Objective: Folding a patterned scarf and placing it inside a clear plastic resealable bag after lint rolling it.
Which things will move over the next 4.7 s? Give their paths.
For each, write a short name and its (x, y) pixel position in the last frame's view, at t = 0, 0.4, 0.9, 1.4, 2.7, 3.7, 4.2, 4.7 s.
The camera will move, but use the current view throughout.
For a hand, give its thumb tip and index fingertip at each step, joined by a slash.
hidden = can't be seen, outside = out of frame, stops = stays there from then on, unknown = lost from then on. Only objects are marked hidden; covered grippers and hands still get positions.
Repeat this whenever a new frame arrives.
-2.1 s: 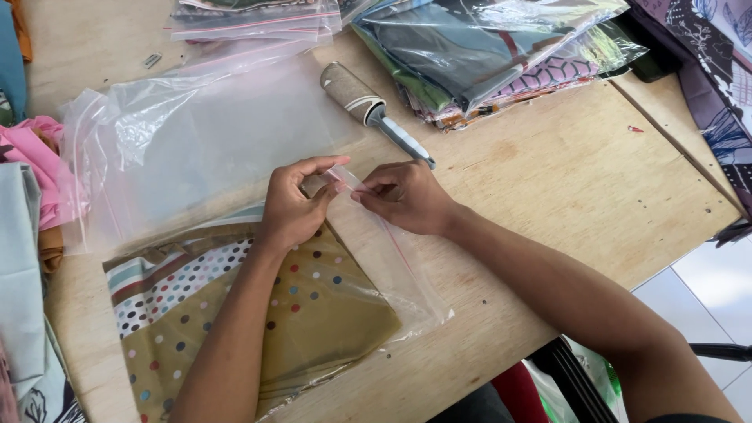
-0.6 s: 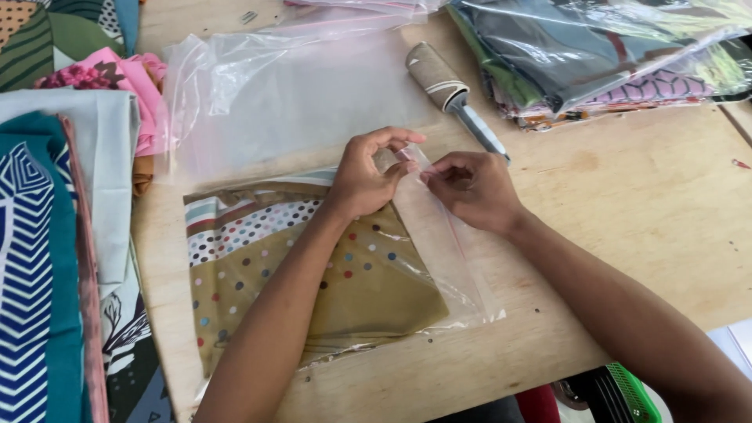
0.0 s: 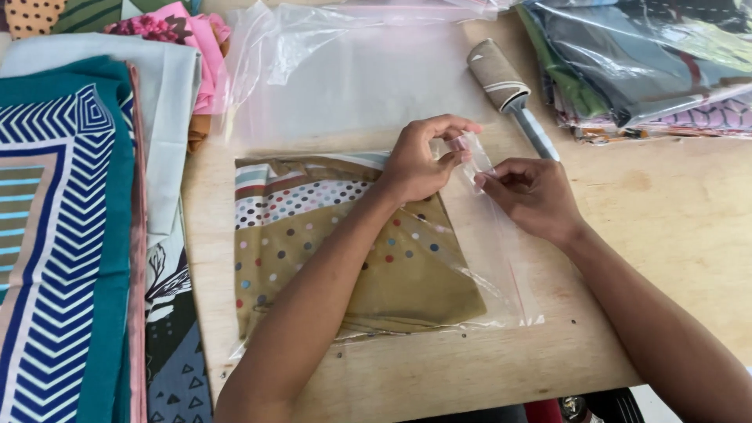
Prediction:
left hand: (471, 158)/(478, 131) (470, 156)/(478, 129) (471, 155)/(476, 128) (472, 154)/(477, 128) (473, 154)/(477, 128) (472, 148)/(483, 123) (467, 144)/(475, 119) (464, 142)/(473, 117)
right hand: (485, 182)/(486, 189) (483, 182)/(486, 190) (488, 189)/(492, 196) (486, 191)/(496, 192) (492, 201)/(499, 210) (524, 316)/(533, 327) (523, 316)/(526, 318) (519, 307)/(524, 317)

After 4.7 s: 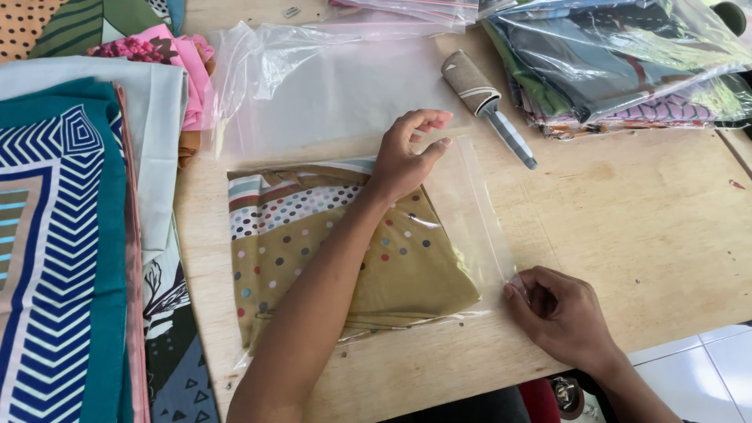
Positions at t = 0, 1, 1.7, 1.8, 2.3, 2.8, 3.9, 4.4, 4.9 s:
right hand: (509, 292)/(515, 301) (503, 264)/(505, 275) (498, 258)/(503, 269) (499, 258)/(503, 270) (480, 208)/(487, 236) (482, 219)/(509, 226) (480, 196)/(498, 207) (477, 189)/(491, 207) (465, 184)/(481, 214)

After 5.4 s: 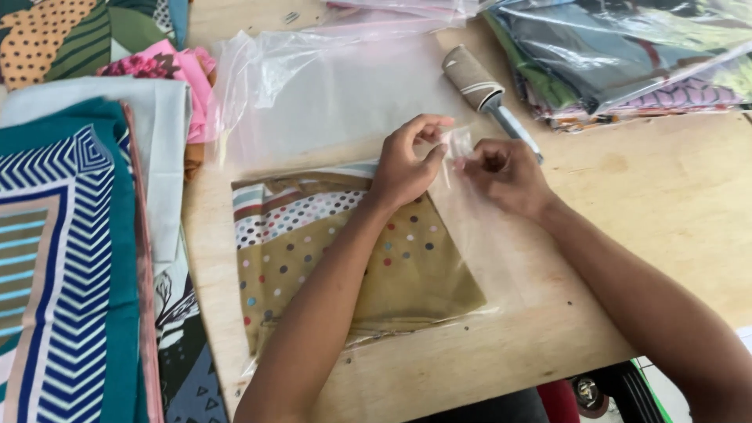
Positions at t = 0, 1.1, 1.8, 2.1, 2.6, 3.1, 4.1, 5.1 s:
left hand: (442, 151)/(452, 125) (446, 152)/(455, 124) (457, 145)/(457, 141) (448, 140)/(449, 138) (448, 136)/(444, 132) (450, 140)/(446, 136) (451, 140)/(445, 138) (456, 141)/(452, 140)
right hand: (465, 169)/(468, 175) (460, 155)/(465, 159) (466, 169)/(466, 167) (465, 168)/(468, 173) (466, 187)/(485, 198) (471, 208)/(503, 222) (484, 188)/(504, 207) (479, 181)/(478, 183)

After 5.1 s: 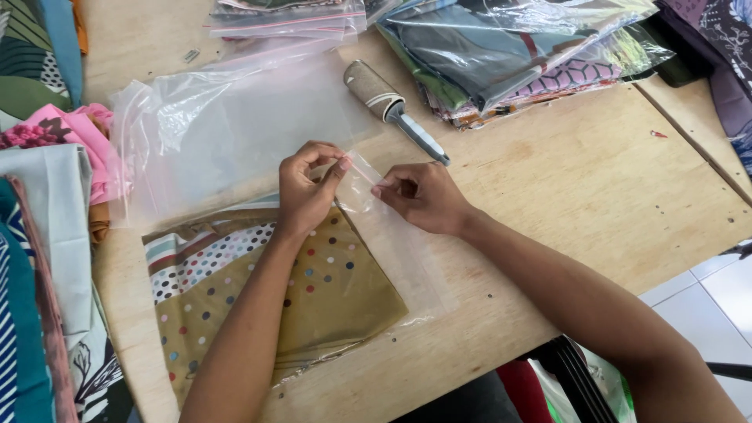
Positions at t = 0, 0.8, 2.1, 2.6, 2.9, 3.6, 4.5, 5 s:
clear zip bag with olive polka-dot scarf: (290, 289) (289, 286) (291, 276) (286, 280) (280, 284) (323, 281) (385, 293) (438, 144)
left hand: (351, 160)/(347, 159) (362, 177)/(352, 173) (335, 153)/(334, 157) (334, 156)/(334, 157) (334, 156)/(335, 158) (235, 247)/(203, 237) (207, 238)/(208, 224) (232, 229)/(214, 203)
right hand: (382, 194)/(384, 195) (379, 204)/(387, 200) (390, 221)/(419, 232) (418, 294)/(442, 313) (417, 297)/(443, 315) (461, 260)/(454, 258) (471, 252)/(454, 237) unknown

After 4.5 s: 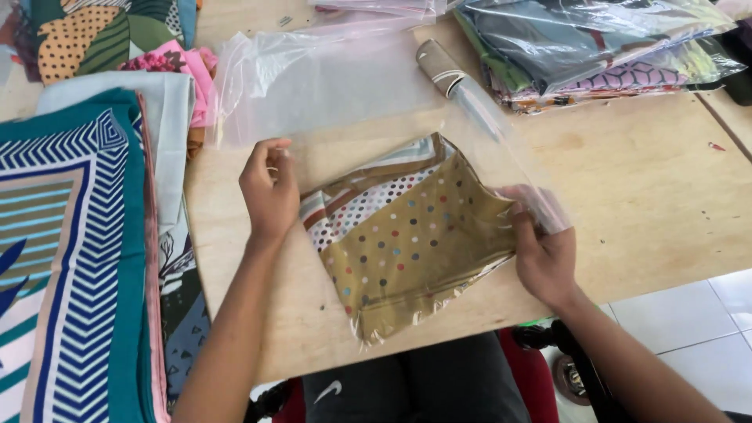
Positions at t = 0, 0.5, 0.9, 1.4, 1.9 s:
clear zip bag with olive polka-dot scarf: (429, 229) (501, 103) outside hidden hidden
left hand: (286, 157)/(288, 146) (302, 159)/(292, 134) (325, 165)/(316, 136) (318, 170)/(300, 136) (250, 135)/(245, 117)

